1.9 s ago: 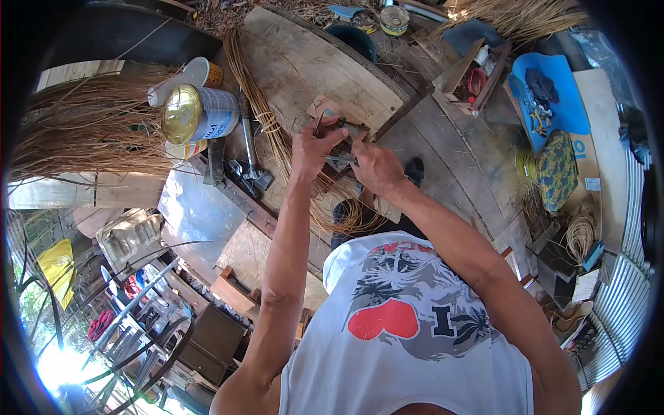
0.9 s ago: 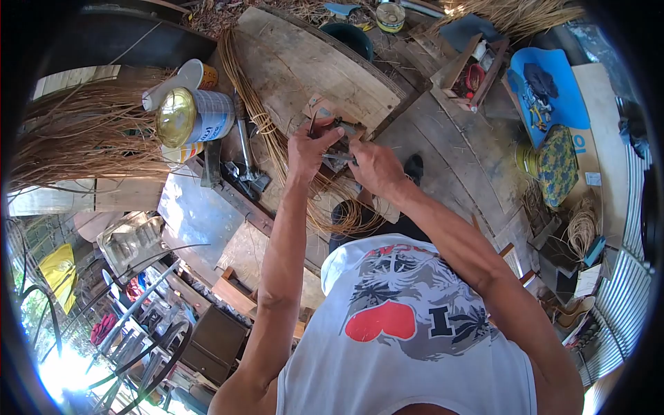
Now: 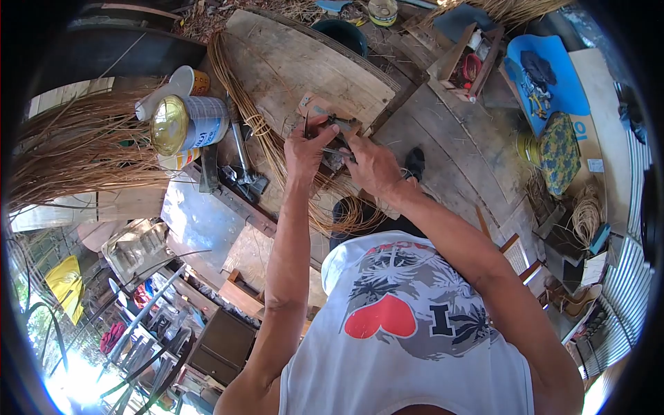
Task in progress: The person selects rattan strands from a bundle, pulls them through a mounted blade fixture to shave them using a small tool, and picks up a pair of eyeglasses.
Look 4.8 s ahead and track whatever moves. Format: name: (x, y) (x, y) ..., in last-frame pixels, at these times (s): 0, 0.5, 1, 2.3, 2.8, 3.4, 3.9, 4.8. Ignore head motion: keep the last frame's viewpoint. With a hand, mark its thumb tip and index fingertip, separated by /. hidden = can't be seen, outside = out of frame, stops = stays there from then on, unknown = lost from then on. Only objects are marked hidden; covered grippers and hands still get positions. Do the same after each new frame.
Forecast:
black-handled screwdriver: (343, 154) (343, 157) (343, 152) (358, 136) (356, 135) (356, 132) (362, 139) (338, 150)
right hand: (348, 159)/(352, 141) (350, 156)/(351, 146) (346, 157)/(350, 145) (366, 146)/(367, 131) (363, 144)/(369, 139) (360, 139)/(368, 143) (369, 150)/(377, 147) (349, 160)/(355, 149)

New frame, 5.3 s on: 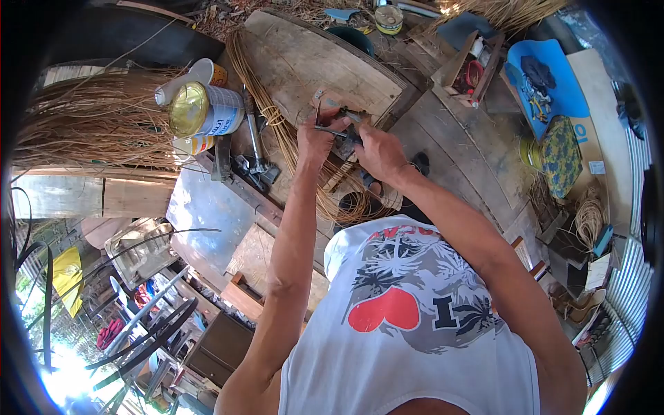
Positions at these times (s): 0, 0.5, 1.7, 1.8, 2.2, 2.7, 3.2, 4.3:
black-handled screwdriver: (344, 135) (345, 134) (377, 118) (378, 106) (368, 103) (372, 97) (340, 47) (339, 43)
right hand: (357, 147)/(363, 137) (358, 145)/(362, 135) (389, 124)/(392, 117) (390, 112)/(393, 106) (381, 102)/(384, 95) (375, 109)/(389, 104) (342, 55)/(353, 49) (341, 50)/(351, 48)

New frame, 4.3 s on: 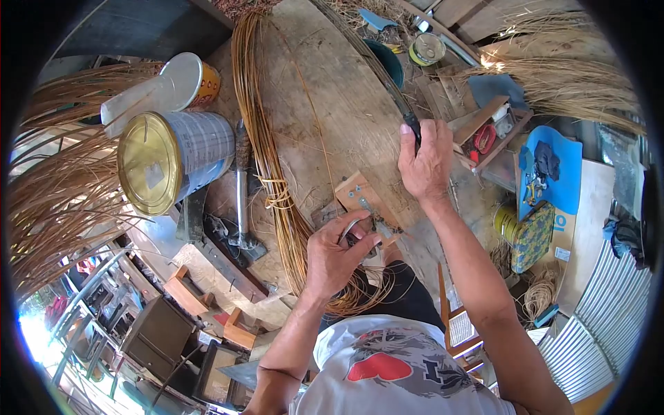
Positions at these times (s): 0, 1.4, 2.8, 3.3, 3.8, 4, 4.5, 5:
black-handled screwdriver: (407, 114) hidden hidden (537, 175) (559, 193) (571, 208) (562, 252) (582, 250)
black-framed eyeglasses: hidden (541, 186) (541, 186) (534, 175) (557, 190) (571, 202) (559, 264) (559, 270)
small metal knife blade: (348, 229) hidden hidden hidden hidden hidden (554, 256) (541, 273)
single rattan strand: (312, 109) (215, 52) hidden hidden hidden hidden (428, 113) (398, 108)
left hand: (376, 240)/(367, 216) (486, 235)/(471, 210) (481, 234)/(471, 240) (472, 236)/(461, 241) (488, 229)/(480, 238) (497, 223)/(491, 233) (558, 260)/(557, 249) (550, 276)/(546, 264)
right hand: (407, 128)/(419, 129) (470, 314)/(473, 302) (542, 190)/(541, 189) (535, 178)/(535, 175) (556, 190)/(555, 191) (569, 205)/(566, 206) (560, 267)/(553, 260) (573, 265)/(567, 259)

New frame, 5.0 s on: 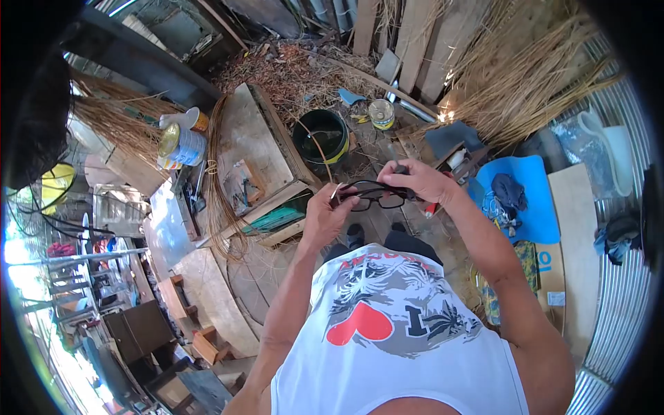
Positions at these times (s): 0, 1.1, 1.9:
black-handled screwdriver: (400, 170) (456, 185) (462, 172)
black-framed eyeglasses: (376, 198) (337, 247) (299, 228)
small metal knife blade: (336, 193) (211, 280) (142, 263)
single rattan strand: (319, 148) (199, 201) (146, 189)
left hand: (358, 201)/(354, 193) (271, 319)/(256, 287) (205, 334)/(174, 305)
right hand: (385, 184)/(384, 185) (464, 232)/(432, 229) (479, 253)/(447, 239)

